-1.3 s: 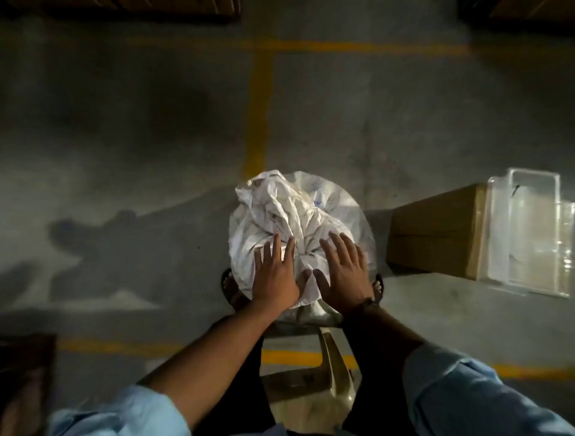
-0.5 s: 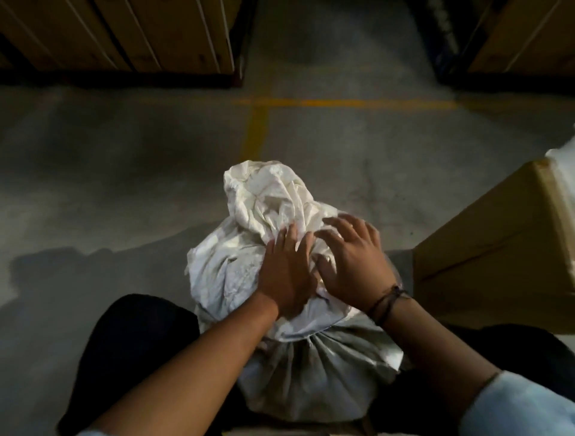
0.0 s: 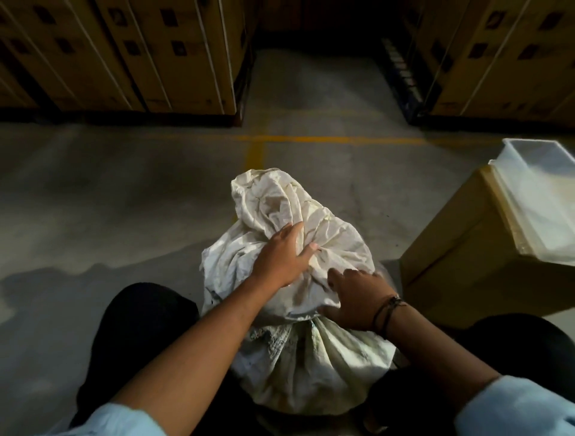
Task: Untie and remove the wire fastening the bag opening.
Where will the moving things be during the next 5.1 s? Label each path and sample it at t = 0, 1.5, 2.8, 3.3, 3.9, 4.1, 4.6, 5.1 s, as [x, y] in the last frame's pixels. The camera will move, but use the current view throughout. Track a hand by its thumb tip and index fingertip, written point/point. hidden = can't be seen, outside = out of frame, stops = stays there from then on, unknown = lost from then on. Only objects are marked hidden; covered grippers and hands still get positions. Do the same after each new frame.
left hand: [314, 242]/[302, 221] [300, 260]/[308, 241] [305, 282]/[309, 252] [307, 270]/[303, 266] [306, 270]/[309, 268] [318, 277]/[309, 270] [299, 267]/[297, 270] [300, 268]/[296, 273]
right hand: [318, 308]/[332, 279] [319, 273]/[321, 274] [335, 277]/[337, 283] [325, 274]/[328, 278] [319, 272]/[323, 277] [317, 268]/[317, 272] [312, 271]/[312, 272] [312, 272]/[314, 276]

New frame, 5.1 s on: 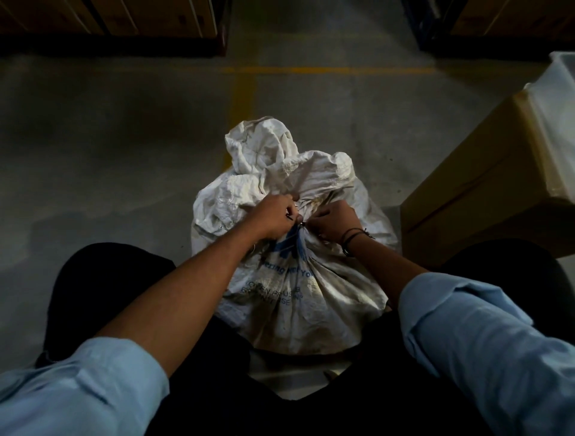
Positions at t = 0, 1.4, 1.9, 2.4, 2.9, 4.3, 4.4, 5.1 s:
left hand: [297, 218]/[292, 223] [300, 222]/[298, 205] [291, 222]/[288, 205] [287, 230]/[283, 224] [309, 218]/[274, 216] [288, 226]/[279, 226] stops
right hand: [310, 222]/[312, 226] [305, 229]/[299, 226] [298, 234]/[296, 222] [292, 216]/[303, 227] [302, 217]/[315, 231] [296, 232]/[294, 227] [299, 229]/[295, 225] [293, 231]/[295, 232]

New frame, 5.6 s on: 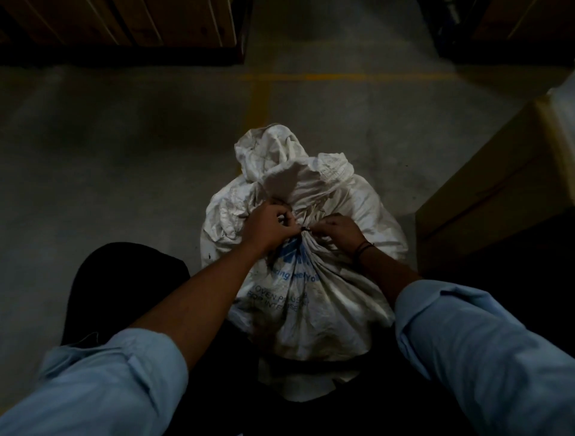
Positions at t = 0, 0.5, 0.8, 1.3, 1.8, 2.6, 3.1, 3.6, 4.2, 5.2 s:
thin black wire tie: [305, 228] [305, 229] [305, 229] [304, 227] [302, 225] [307, 216] [309, 198] [293, 167] [451, 76] outside
left hand: [297, 229]/[292, 227] [300, 230]/[292, 228] [300, 229]/[291, 229] [304, 228]/[292, 228] [297, 221]/[293, 223] [307, 224]/[304, 220] [318, 186]/[313, 185] [274, 135]/[273, 138] [448, 4]/[434, 18] outside
right hand: [310, 230]/[319, 241] [314, 229]/[315, 236] [314, 228]/[315, 234] [313, 229]/[312, 229] [300, 231]/[307, 223] [314, 215]/[315, 218] [298, 217]/[300, 216] [323, 203]/[322, 207] [497, 132]/[491, 138] outside

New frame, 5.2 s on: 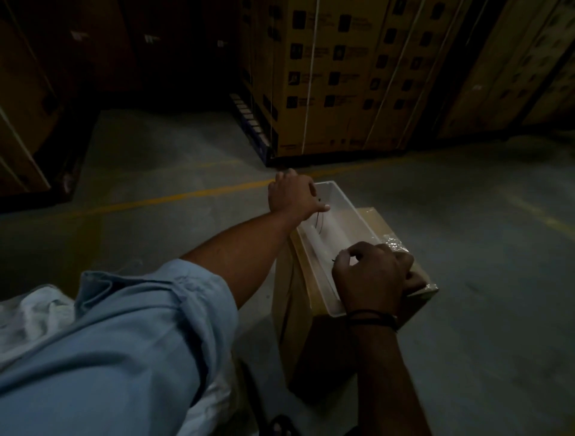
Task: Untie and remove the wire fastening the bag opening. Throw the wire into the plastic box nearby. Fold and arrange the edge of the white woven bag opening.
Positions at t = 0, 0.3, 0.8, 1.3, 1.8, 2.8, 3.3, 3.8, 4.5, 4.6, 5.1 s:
white woven bag: [40, 324] [40, 324] [40, 324] outside outside outside outside outside outside outside outside
left hand: [332, 206]/[315, 196] [323, 195]/[310, 193] [89, 294]/[88, 294] outside outside outside outside outside outside outside outside
right hand: [349, 251]/[351, 254] [342, 244]/[347, 241] [107, 271]/[109, 272] outside [46, 407]/[54, 372] outside outside outside outside outside outside/[2, 414]

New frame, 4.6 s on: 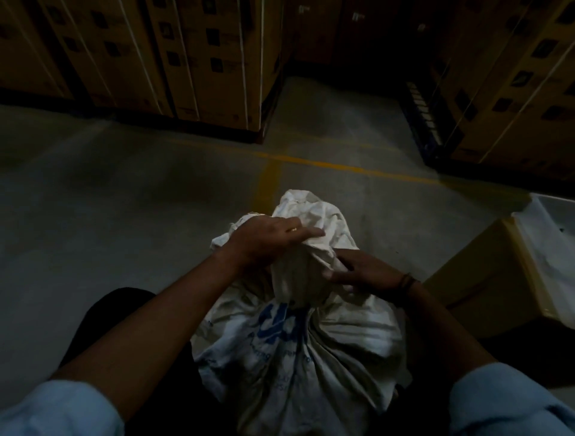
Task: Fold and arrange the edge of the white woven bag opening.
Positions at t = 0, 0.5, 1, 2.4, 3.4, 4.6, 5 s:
white woven bag: [300, 316] [302, 317] [301, 321] [307, 322] [306, 332] [301, 320] [308, 339]
left hand: [293, 241]/[319, 224] [303, 283]/[307, 259] [265, 249]/[277, 254] [270, 285]/[297, 282] [318, 328]/[301, 308] [346, 418]/[333, 395] [323, 313]/[330, 274]
right hand: [321, 274]/[316, 263] [311, 277]/[320, 264] [324, 284]/[331, 267] [356, 323]/[353, 272] [347, 320]/[338, 299] [348, 295]/[350, 269] [345, 305]/[356, 240]

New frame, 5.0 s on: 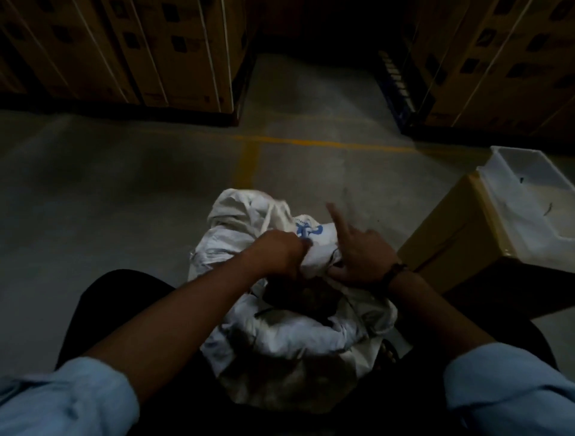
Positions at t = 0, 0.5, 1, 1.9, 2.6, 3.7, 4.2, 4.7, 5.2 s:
white woven bag: [292, 301] [293, 300] [296, 303] [298, 304] [292, 300] [297, 279] [300, 290] stops
left hand: [305, 277]/[309, 241] [308, 283]/[314, 247] [297, 271]/[302, 259] [274, 260]/[247, 231] [288, 254]/[271, 214] [255, 187]/[262, 201] [285, 226]/[253, 213] [228, 213]/[221, 221] [256, 294]/[283, 284]
right hand: [323, 265]/[330, 203] [314, 263]/[319, 218] [293, 276]/[298, 226] [295, 261]/[301, 236] [285, 255]/[275, 212] [277, 299]/[272, 256] [259, 311]/[256, 286] [265, 305]/[270, 262] [253, 331]/[256, 290]

